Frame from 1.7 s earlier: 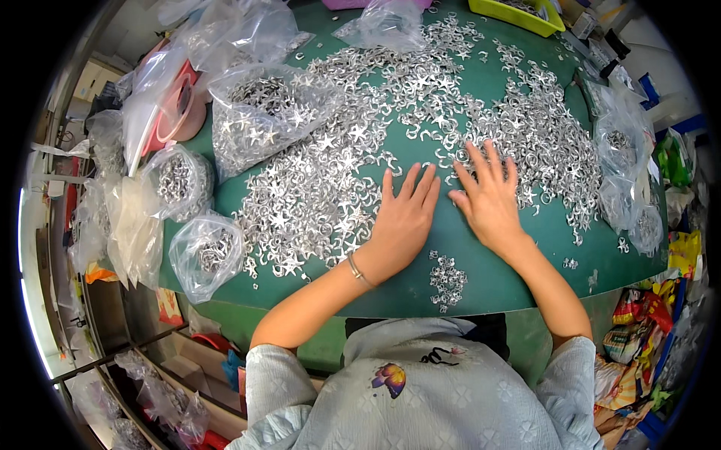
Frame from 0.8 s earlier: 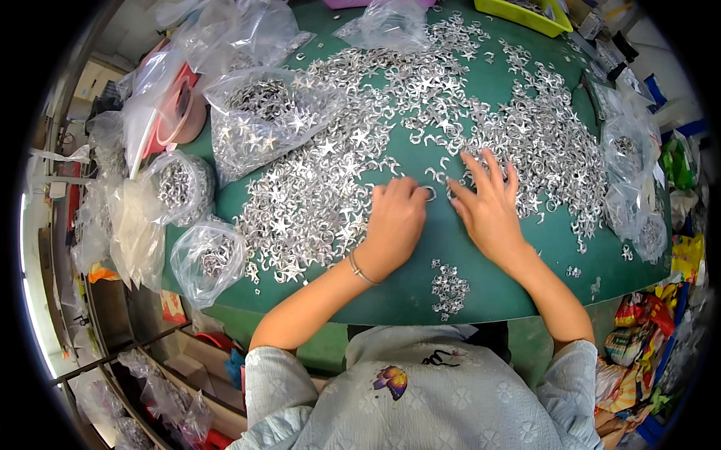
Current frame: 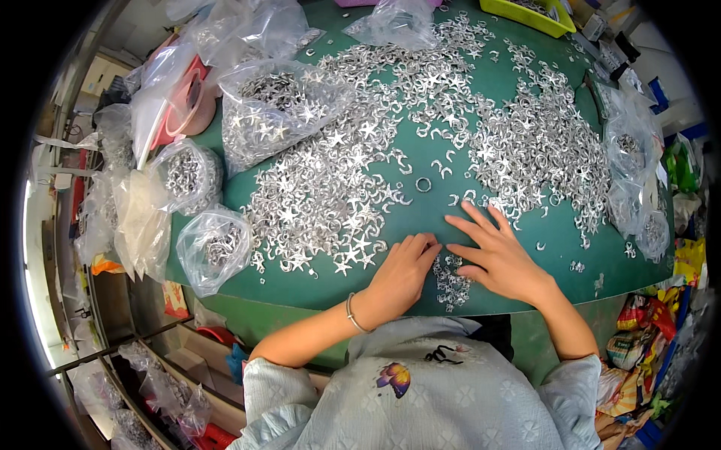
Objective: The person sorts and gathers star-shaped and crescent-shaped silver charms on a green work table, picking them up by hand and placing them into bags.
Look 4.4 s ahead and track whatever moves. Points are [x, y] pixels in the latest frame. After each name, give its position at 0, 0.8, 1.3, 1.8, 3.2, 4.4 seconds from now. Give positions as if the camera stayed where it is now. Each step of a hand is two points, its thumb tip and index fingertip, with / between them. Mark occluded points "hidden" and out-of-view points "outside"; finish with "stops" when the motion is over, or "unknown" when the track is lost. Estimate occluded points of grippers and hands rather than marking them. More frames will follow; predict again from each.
handful of small silver charms: [452, 281] [444, 318] [439, 337] [580, 274] hidden hidden
left hand: [421, 263]/[438, 245] [414, 287]/[446, 288] [449, 315]/[450, 335] [589, 257]/[593, 262] [641, 199]/[637, 198] [447, 133]/[438, 103]
right hand: [459, 271]/[450, 240] [431, 337]/[417, 303] [507, 315]/[512, 305] [626, 249]/[641, 254] [647, 238]/[647, 235] [489, 162]/[499, 128]

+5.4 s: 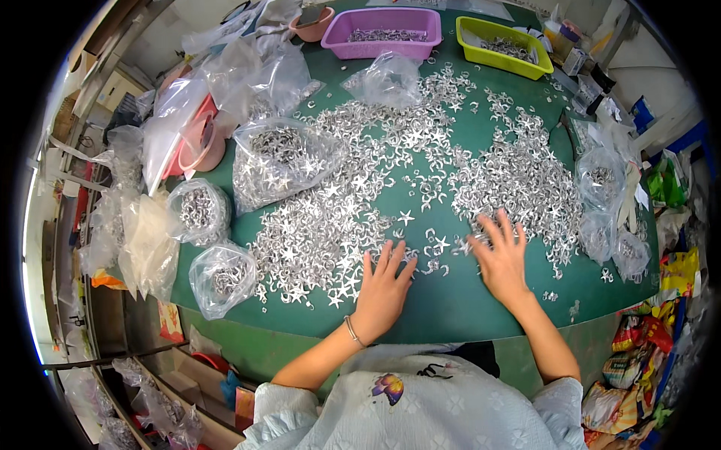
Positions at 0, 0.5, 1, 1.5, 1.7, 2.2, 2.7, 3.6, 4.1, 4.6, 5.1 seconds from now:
small cluster of tiny silver charms: hidden hidden hidden hidden [429, 286] [438, 291] [442, 298] [436, 303] [433, 306] stops
left hand: [406, 283]/[414, 259] [386, 281]/[399, 263] [406, 292]/[414, 275] [437, 299]/[439, 279] [430, 294]/[432, 277] [434, 299]/[434, 285] [434, 301]/[434, 294] [437, 323]/[442, 308] [437, 312]/[438, 289] [420, 257]/[424, 239] [422, 256]/[429, 240]
right hand: [478, 254]/[471, 238] [440, 271]/[442, 257] [452, 286]/[448, 274] [456, 279]/[456, 267] [464, 275]/[466, 268] [442, 297]/[441, 284] [448, 294]/[443, 289] [458, 298]/[461, 292] [450, 275]/[449, 268] [452, 295]/[453, 291] [466, 249]/[468, 232]

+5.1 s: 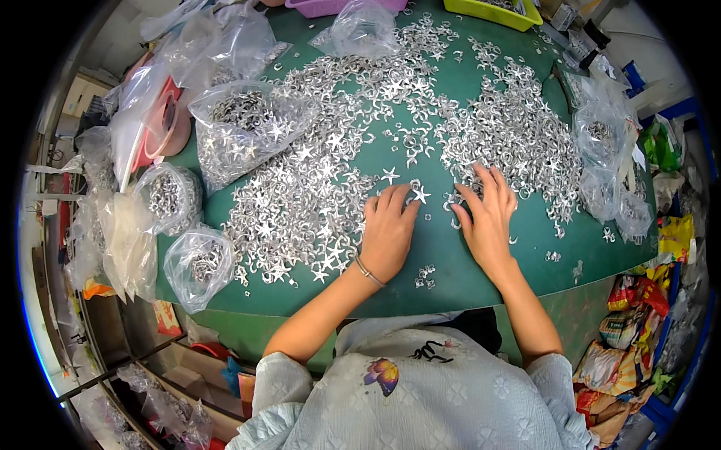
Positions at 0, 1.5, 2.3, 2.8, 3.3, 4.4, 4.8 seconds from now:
left hand: [411, 218]/[417, 200] [422, 297]/[441, 285] [382, 199]/[393, 172] [441, 197]/[457, 174] [373, 190]/[383, 162] [425, 227]/[442, 210] [423, 260]/[433, 250]
right hand: [459, 208]/[460, 189] [396, 180]/[406, 147] [406, 198]/[419, 169] [452, 218]/[451, 194] [485, 192]/[489, 171] [480, 215]/[475, 192] [474, 266]/[471, 238]

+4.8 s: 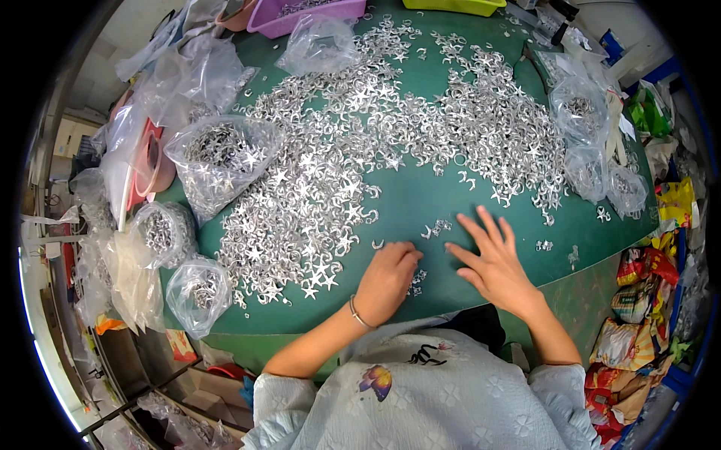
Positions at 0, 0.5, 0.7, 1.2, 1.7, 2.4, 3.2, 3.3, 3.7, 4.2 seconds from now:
left hand: [411, 266]/[418, 254] [404, 232]/[411, 217] [399, 242]/[413, 222] [436, 287]/[448, 269] [422, 274]/[431, 256] [419, 232]/[425, 209] [413, 273]/[434, 243] [409, 263]/[428, 234] [406, 198]/[421, 173] [383, 214]/[388, 192]
right hand: [463, 265]/[456, 238] [451, 275]/[444, 235] [439, 284]/[430, 249] [451, 218]/[455, 209] [440, 210]/[440, 209] [463, 189]/[460, 167] [446, 203]/[442, 174] [449, 223]/[444, 193] [453, 195]/[450, 169] [448, 217]/[439, 192]

